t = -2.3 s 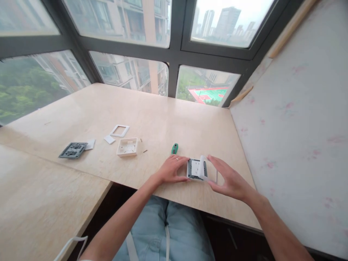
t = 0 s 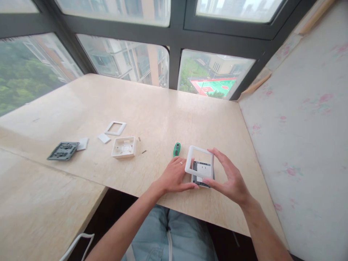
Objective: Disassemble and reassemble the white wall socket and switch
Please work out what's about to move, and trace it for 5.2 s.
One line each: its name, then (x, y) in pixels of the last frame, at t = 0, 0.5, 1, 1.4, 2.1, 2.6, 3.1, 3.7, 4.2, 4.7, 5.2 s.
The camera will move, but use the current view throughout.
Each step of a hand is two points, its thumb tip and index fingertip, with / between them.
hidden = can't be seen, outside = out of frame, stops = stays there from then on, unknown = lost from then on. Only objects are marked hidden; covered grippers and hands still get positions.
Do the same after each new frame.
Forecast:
white square cover frame: (200, 162) (144, 128) (136, 129) stops
white square cover frame: (115, 128) (115, 128) (115, 128) (115, 128) (115, 128) (115, 129) (114, 128) (133, 123) (208, 172) stops
right hand: (204, 178)/(212, 149) (143, 136)/(150, 117) (137, 138)/(141, 122) (146, 134)/(150, 123) (226, 174)/(228, 171) (224, 175)/(226, 172) (223, 175)/(226, 173) (224, 174)/(225, 172) (227, 175)/(225, 171) (224, 179)/(226, 168) (210, 190)/(219, 166)

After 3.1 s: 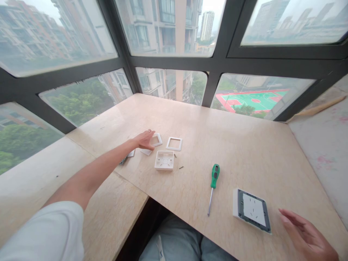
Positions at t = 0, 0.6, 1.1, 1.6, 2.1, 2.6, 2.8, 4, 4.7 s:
white square cover frame: (156, 140) (180, 140) (263, 207) (257, 207) (258, 208) (256, 208) (256, 208) (254, 208) (260, 212)
left hand: (153, 148)/(155, 134) (177, 150)/(181, 130) (255, 222)/(271, 186) (250, 221)/(262, 189) (251, 223)/(259, 192) (252, 224)/(259, 193) (252, 224)/(257, 192) (251, 224)/(253, 189) (254, 230)/(252, 184)
right hand: (280, 216)/(282, 213) (283, 215)/(281, 211) (288, 217)/(282, 211) (285, 222)/(286, 207) (264, 231)/(276, 202) (266, 228)/(274, 200) (266, 228)/(271, 200) (265, 228)/(265, 200) (263, 232)/(273, 202)

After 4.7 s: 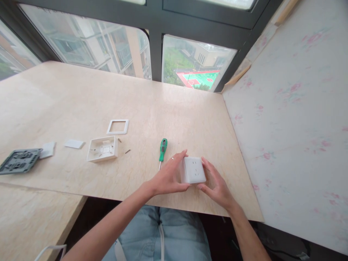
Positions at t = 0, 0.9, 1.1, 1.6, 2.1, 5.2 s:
white square cover frame: (195, 170) (199, 173) (200, 173) (200, 178) (220, 176) hidden
white wall socket with box: (194, 170) (198, 176) (198, 176) (198, 179) (220, 177) hidden
dark grey switch mechanism: (21, 161) (21, 161) (21, 161) (21, 161) hidden outside
left hand: (189, 186)/(187, 150) (198, 183)/(187, 152) (197, 183)/(188, 153) (196, 191)/(191, 157) (213, 192)/(216, 161) (25, 177)/outside
right hand: (198, 184)/(204, 159) (206, 186)/(202, 164) (207, 187)/(203, 165) (206, 192)/(206, 164) (227, 190)/(231, 163) (173, 179)/(179, 172)

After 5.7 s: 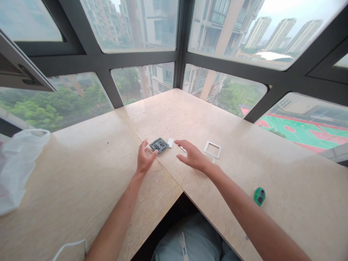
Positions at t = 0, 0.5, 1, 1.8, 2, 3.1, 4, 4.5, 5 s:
dark grey switch mechanism: (159, 146) (156, 149) (193, 149) (279, 199) (263, 185) (195, 140) stops
white open mounting box: (205, 162) (205, 162) (205, 162) (203, 161) (202, 161) (207, 165) (233, 164) (302, 237) (294, 246)
left hand: (156, 150)/(148, 141) (146, 150)/(147, 148) (146, 150)/(147, 148) (205, 174)/(200, 150) (200, 170)/(198, 148) (202, 171)/(201, 156) (202, 168)/(200, 156) (208, 170)/(208, 165) (253, 209)/(250, 197)
right hand: (178, 155)/(172, 142) (162, 155)/(151, 140) (191, 161)/(189, 136) (275, 210)/(277, 185) (259, 195)/(261, 173) (192, 145)/(196, 134) (234, 180)/(235, 148) (303, 258)/(317, 219) outside/(303, 229)

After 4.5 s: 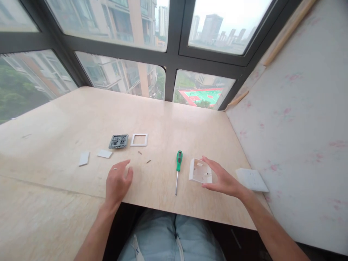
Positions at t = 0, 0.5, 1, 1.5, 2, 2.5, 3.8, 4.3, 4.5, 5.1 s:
dark grey switch mechanism: (119, 141) (119, 141) (119, 141) (119, 141) (119, 141) (120, 137) (199, 176) stops
white open mounting box: (201, 171) (202, 179) (201, 178) (199, 181) (198, 181) (198, 180) (204, 186) (203, 185) (203, 184) (200, 181)
green-handled screwdriver: (178, 167) (178, 167) (171, 163) (160, 163) stops
left hand: (131, 167)/(132, 161) (176, 173)/(173, 164) (170, 167)/(170, 162) (159, 165)/(156, 160) (112, 150)/(115, 131) (121, 147)/(120, 128) (199, 189)/(202, 162) (200, 189)/(203, 164) (200, 192)/(200, 164) (197, 191)/(191, 164)
right hand: (203, 184)/(202, 155) (201, 192)/(199, 166) (200, 190)/(203, 164) (198, 192)/(201, 167) (202, 191)/(203, 167) (198, 189)/(202, 167) (203, 190)/(207, 163) (202, 189)/(204, 166) (202, 189)/(203, 166) (202, 189)/(201, 166)

